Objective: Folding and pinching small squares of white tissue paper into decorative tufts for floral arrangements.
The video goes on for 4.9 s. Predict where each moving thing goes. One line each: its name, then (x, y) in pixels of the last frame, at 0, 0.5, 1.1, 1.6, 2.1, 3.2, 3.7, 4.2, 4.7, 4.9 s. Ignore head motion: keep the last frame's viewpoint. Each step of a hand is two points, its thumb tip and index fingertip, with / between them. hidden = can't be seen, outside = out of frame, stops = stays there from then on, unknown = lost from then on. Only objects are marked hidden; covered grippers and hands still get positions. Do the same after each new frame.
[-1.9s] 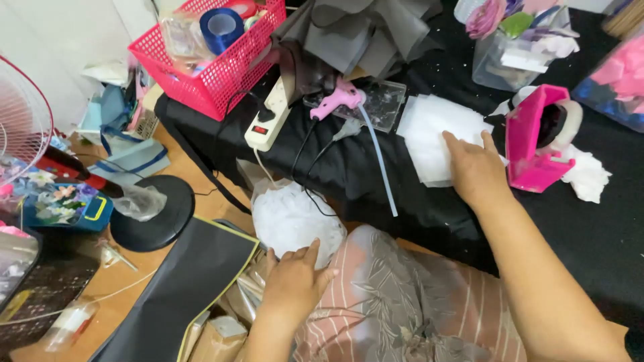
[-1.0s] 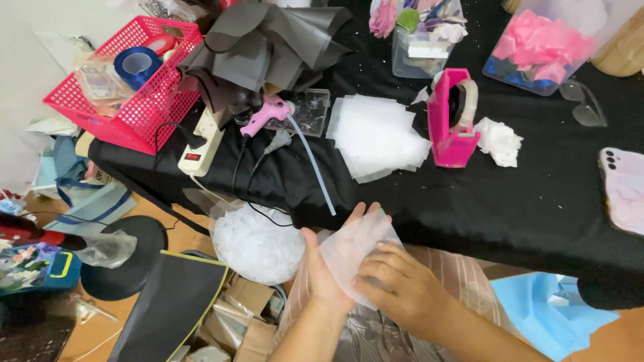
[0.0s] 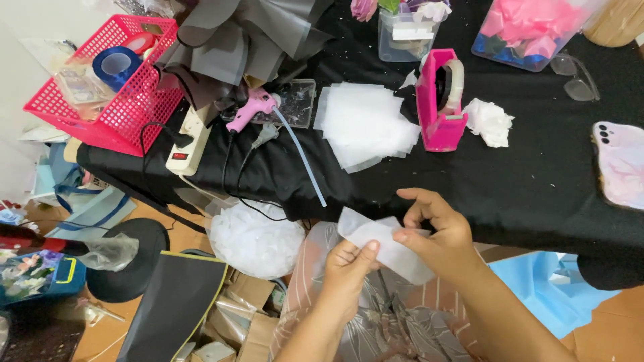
white tissue paper square: (382, 244) (371, 216) (384, 228) (394, 222) (392, 222) (393, 244) (379, 244) (388, 247) (391, 256) (402, 261)
left hand: (375, 243)/(379, 231) (364, 231)/(366, 215) (371, 239)/(373, 226) (354, 242)/(361, 227) (373, 247)/(372, 226) (380, 247)/(371, 230) (380, 250)/(366, 230) (392, 256)/(381, 243) (392, 259)/(386, 264) (398, 268)/(388, 267)
right hand: (397, 232)/(402, 194) (379, 245)/(371, 232) (389, 244)/(390, 257) (398, 238)/(401, 234) (403, 236)/(406, 241) (392, 257)/(401, 264) (397, 256)/(390, 250) (400, 252)/(399, 245) (395, 265)/(399, 262) (394, 270)/(398, 265)

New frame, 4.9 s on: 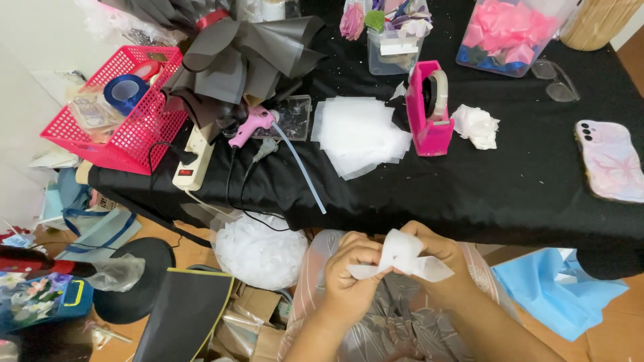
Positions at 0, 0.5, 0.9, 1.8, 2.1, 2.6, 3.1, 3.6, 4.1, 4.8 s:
white tissue paper square: (399, 258) (404, 277) (401, 272) (366, 249) (379, 258) (379, 264) (362, 259) (365, 251) (364, 261) (354, 256)
left hand: (396, 265)/(386, 264) (397, 271)/(390, 267) (399, 276)/(394, 270) (387, 254)/(381, 246) (393, 259)/(388, 246) (397, 274)/(391, 255) (375, 254)/(374, 250) (390, 260)/(378, 259) (376, 258)/(371, 255) (367, 251)/(362, 251)
right hand: (393, 268)/(396, 263) (400, 279)/(397, 268) (396, 275)/(402, 271) (390, 253)/(391, 249) (400, 257)/(401, 259) (393, 273)/(392, 268) (385, 265)/(387, 252) (387, 257)/(383, 257) (384, 259)/(389, 264) (448, 111)/(461, 127)

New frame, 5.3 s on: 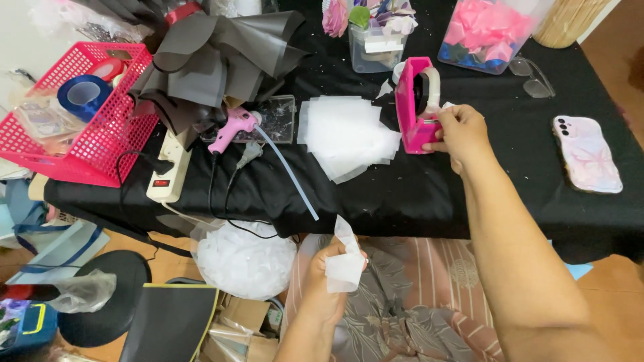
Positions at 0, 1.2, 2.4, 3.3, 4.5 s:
white tissue paper square: (345, 260) (405, 95) (400, 104) (430, 162) (437, 217)
left hand: (358, 256)/(353, 254) (427, 109)/(416, 97) (422, 113)/(410, 103) (442, 183)/(439, 180) (435, 235)/(434, 234)
right hand: (443, 110)/(437, 117) (433, 110)/(433, 119) (434, 124)/(434, 138) (470, 217)/(463, 227) (434, 241)/(443, 248)

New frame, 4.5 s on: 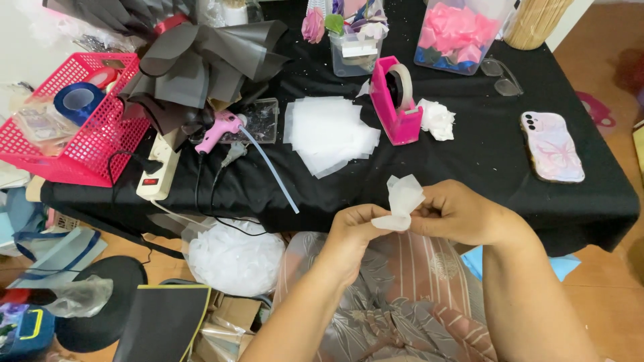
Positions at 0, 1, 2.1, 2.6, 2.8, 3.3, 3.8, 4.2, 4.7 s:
white tissue paper square: (401, 203) (379, 221) (384, 216) (377, 209) (379, 207) (377, 214) (376, 201) (359, 200) (371, 206)
left hand: (399, 220)/(399, 219) (387, 223)/(384, 222) (390, 224)/(373, 220) (383, 226)/(376, 229) (379, 226)/(374, 232) (385, 235)/(379, 230) (386, 227)/(375, 219) (378, 212)/(374, 203) (377, 216)/(377, 207)
right hand: (398, 225)/(407, 231) (392, 225)/(390, 222) (385, 225)/(388, 224) (386, 227)/(386, 223) (389, 234)/(389, 228) (382, 234)/(385, 229) (380, 218)/(385, 208) (385, 220)/(390, 210) (383, 221)/(393, 202)

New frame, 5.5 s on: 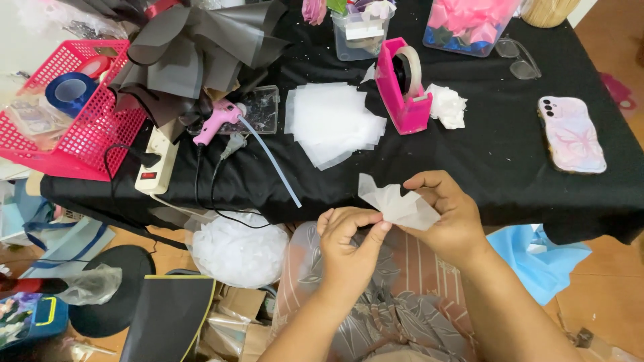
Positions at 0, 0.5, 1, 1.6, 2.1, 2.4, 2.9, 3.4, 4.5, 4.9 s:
white tissue paper square: (399, 205) (372, 206) (375, 208) (378, 211) (374, 203) (383, 206) (399, 223) (372, 215) hidden hidden
left hand: (389, 222)/(384, 222) (369, 224)/(371, 222) (370, 224)/(376, 219) (382, 228)/(386, 230) (382, 223)/(384, 214) (386, 231)/(388, 222) (404, 253)/(394, 221) (384, 255)/(377, 241) (215, 260)/(196, 241) (280, 236)/(277, 215)
right hand: (392, 221)/(409, 188) (387, 230)/(395, 204) (391, 218)/(392, 226) (390, 221)/(392, 227) (387, 218)/(389, 216) (397, 213)/(397, 202) (402, 228)/(395, 186) (358, 247)/(365, 180) (265, 236)/(249, 223) (357, 131)/(337, 124)

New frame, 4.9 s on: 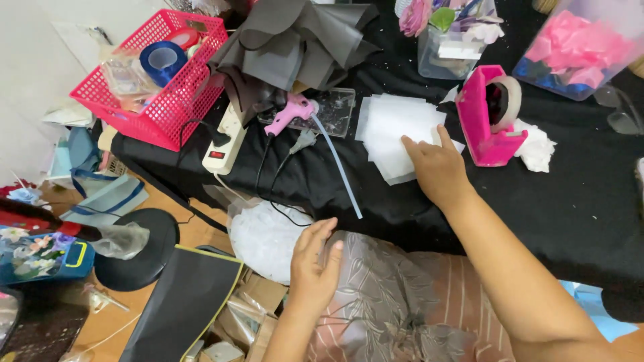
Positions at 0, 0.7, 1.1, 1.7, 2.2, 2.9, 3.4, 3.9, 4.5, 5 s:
white tissue paper square: (418, 136) (423, 149) (406, 225) (413, 246) (427, 241) (424, 225) (441, 248) (436, 252) (447, 243) (450, 240)
left hand: (338, 243)/(336, 220) (398, 239)/(407, 230) (338, 210)/(399, 201) (349, 223)/(427, 223) (399, 265)/(429, 216) (417, 238)/(411, 224) (433, 251)/(416, 227) (434, 248)/(436, 260) (436, 256)/(432, 245) (438, 259)/(436, 255)
right hand: (427, 150)/(408, 139) (425, 171)/(426, 168) (430, 252)/(422, 250) (434, 242)/(445, 239) (449, 240)/(468, 208) (428, 250)/(427, 243) (453, 251)/(445, 253) (446, 272)/(441, 262) (443, 256)/(445, 234) (442, 254)/(449, 257)

